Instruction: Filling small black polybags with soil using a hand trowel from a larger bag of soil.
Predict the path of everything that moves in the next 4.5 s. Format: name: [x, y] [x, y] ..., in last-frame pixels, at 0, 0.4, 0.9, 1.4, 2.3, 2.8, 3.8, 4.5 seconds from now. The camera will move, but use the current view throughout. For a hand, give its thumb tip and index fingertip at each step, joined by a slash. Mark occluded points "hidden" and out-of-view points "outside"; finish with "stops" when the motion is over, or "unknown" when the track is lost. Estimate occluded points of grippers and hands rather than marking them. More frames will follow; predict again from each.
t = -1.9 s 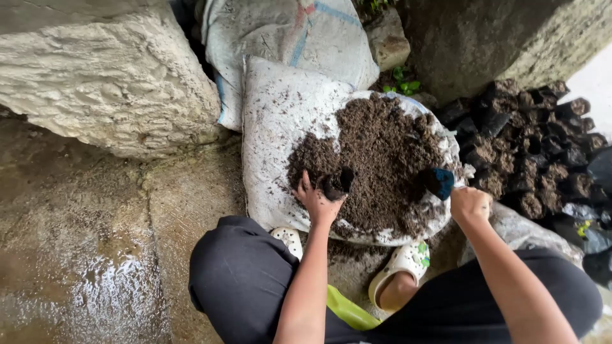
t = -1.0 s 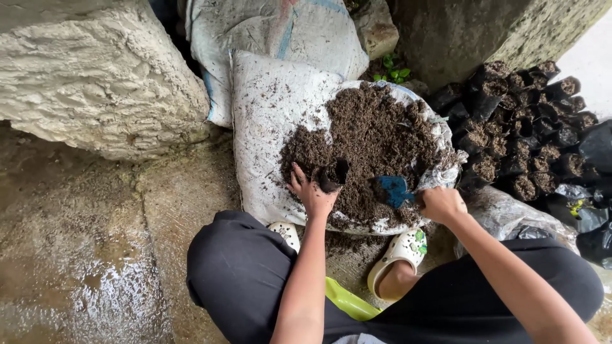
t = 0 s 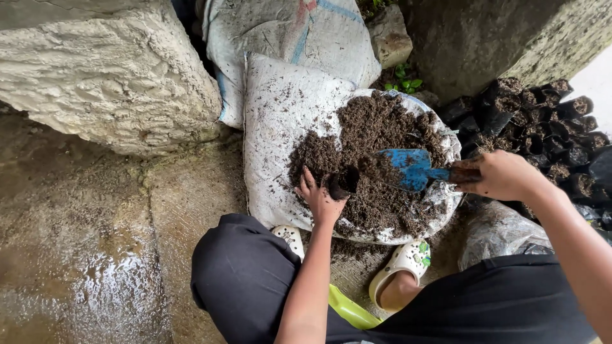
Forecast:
blue hand trowel with wooden handle: [423, 172] [388, 172] [381, 175] [423, 161] [393, 199] [419, 182] [393, 171] [383, 179]
right hand: [459, 191]/[483, 184] [432, 186]/[428, 178] [429, 184]/[406, 168] [440, 180]/[449, 177] [406, 219]/[412, 222] [443, 202]/[443, 199] [448, 184]/[425, 172] [431, 184]/[432, 187]

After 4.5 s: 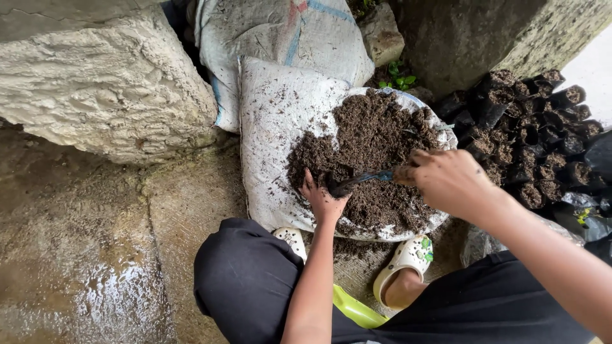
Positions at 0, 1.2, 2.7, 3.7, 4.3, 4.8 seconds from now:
blue hand trowel with wooden handle: [382, 176] [390, 161] [404, 198] [428, 170] [403, 163] [388, 173]
right hand: [430, 179]/[431, 182] [424, 168]/[411, 155] [416, 215]/[430, 217] [461, 188]/[451, 179] [444, 182]/[452, 171] [442, 177]/[429, 179]

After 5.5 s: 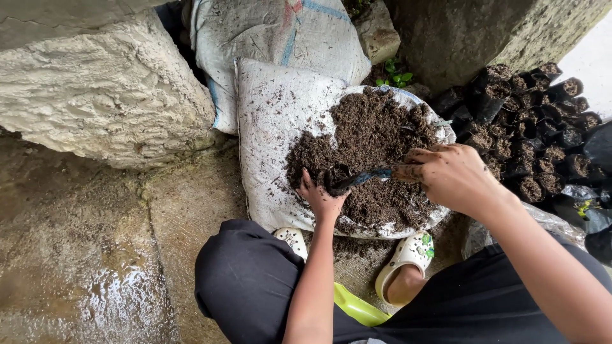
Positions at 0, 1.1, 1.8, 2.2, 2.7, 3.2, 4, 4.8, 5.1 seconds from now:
blue hand trowel with wooden handle: [382, 173] [392, 160] [400, 180] [393, 184] [390, 192] [392, 188] [394, 183] [393, 180] [410, 178]
left hand: [350, 186]/[326, 173] [349, 185]/[320, 173] [346, 188]/[320, 173] [349, 190]/[326, 171] [350, 187]/[326, 171] [349, 189]/[326, 169] [351, 187]/[332, 179] [351, 187]/[301, 168] [352, 187]/[306, 168]
right hand: [438, 178]/[441, 184] [429, 173]/[438, 165] [407, 197]/[412, 189] [404, 202]/[408, 191] [414, 200]/[419, 211] [413, 198]/[411, 194] [422, 212]/[420, 185] [438, 197]/[415, 185] [440, 194]/[427, 178]

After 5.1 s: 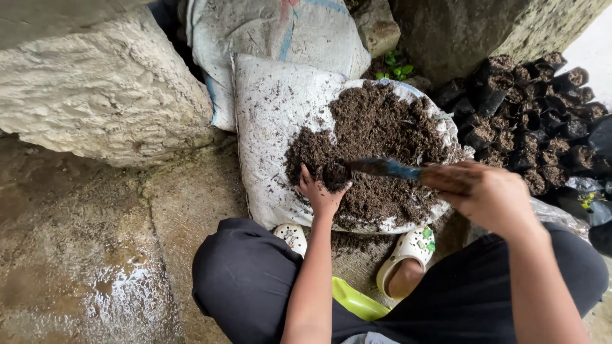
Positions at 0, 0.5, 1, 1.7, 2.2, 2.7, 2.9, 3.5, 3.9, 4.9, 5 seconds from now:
blue hand trowel with wooden handle: [409, 173] [388, 212] [399, 208] [411, 204] [409, 172] [400, 163] [390, 178] [384, 179] [391, 165] [379, 155] [375, 160]
left hand: [351, 182]/[305, 164] [351, 176]/[307, 161] [350, 178]/[312, 159] [355, 177]/[330, 164] [353, 181]/[331, 164] [352, 178]/[330, 162] [352, 179]/[332, 166] [353, 181]/[312, 163] [352, 184]/[320, 165] [349, 186]/[316, 161] [348, 183]/[327, 167]
right hand: [439, 189]/[426, 172] [405, 224]/[407, 218] [427, 219]/[423, 214] [443, 216]/[438, 207] [448, 195]/[439, 174] [442, 188]/[429, 169] [426, 198]/[401, 186] [427, 188]/[398, 181] [430, 176]/[403, 169] [412, 158]/[385, 155] [408, 166]/[386, 157]

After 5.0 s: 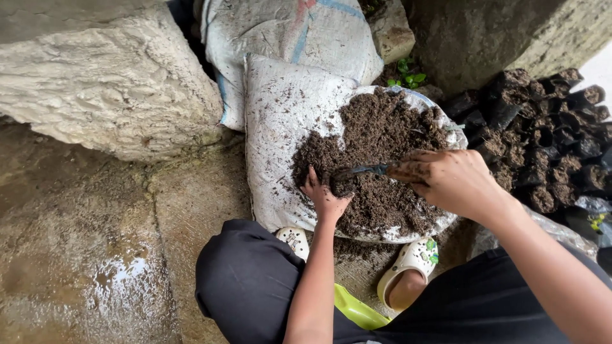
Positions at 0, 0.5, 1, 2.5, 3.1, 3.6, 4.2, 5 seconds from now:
blue hand trowel with wooden handle: [382, 169] [389, 178] hidden [399, 199] stops
small black polybag: [342, 183] [343, 184] [397, 188] [465, 215] [474, 212] [499, 194] [492, 207] [492, 207]
small black polybag: hidden hidden hidden hidden hidden hidden [564, 277] [380, 100]
left hand: [354, 190]/[333, 172] [356, 191]/[315, 163] [411, 197]/[382, 150] [462, 213]/[471, 197] [476, 214]/[474, 194] [534, 206]/[511, 194] [484, 201]/[469, 200] [346, 132]/[323, 117]
right hand: [416, 178]/[395, 168] [386, 202]/[396, 192] [399, 204]/[416, 188] [460, 219]/[476, 222] [468, 219]/[491, 221] [597, 235]/[599, 235] [552, 266]/[553, 272] [385, 102]/[382, 107]

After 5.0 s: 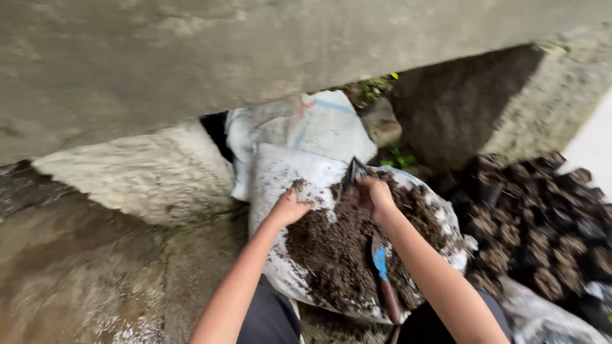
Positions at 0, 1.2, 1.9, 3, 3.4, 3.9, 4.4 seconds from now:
small black polybag: [352, 177] [361, 207] [367, 210] [365, 211] [387, 200] [368, 226] [365, 229]
left hand: [316, 203]/[302, 190] [359, 209]/[360, 211] [357, 208]/[357, 209] [370, 216]/[372, 219] [359, 201]/[356, 201] [339, 236]/[362, 205] [337, 236]/[355, 208]
right hand: [355, 178]/[355, 183] [362, 224]/[363, 225] [360, 220]/[373, 225] [380, 223]/[376, 223] [378, 225]/[389, 242] [369, 253]/[382, 258] [366, 255]/[378, 263]

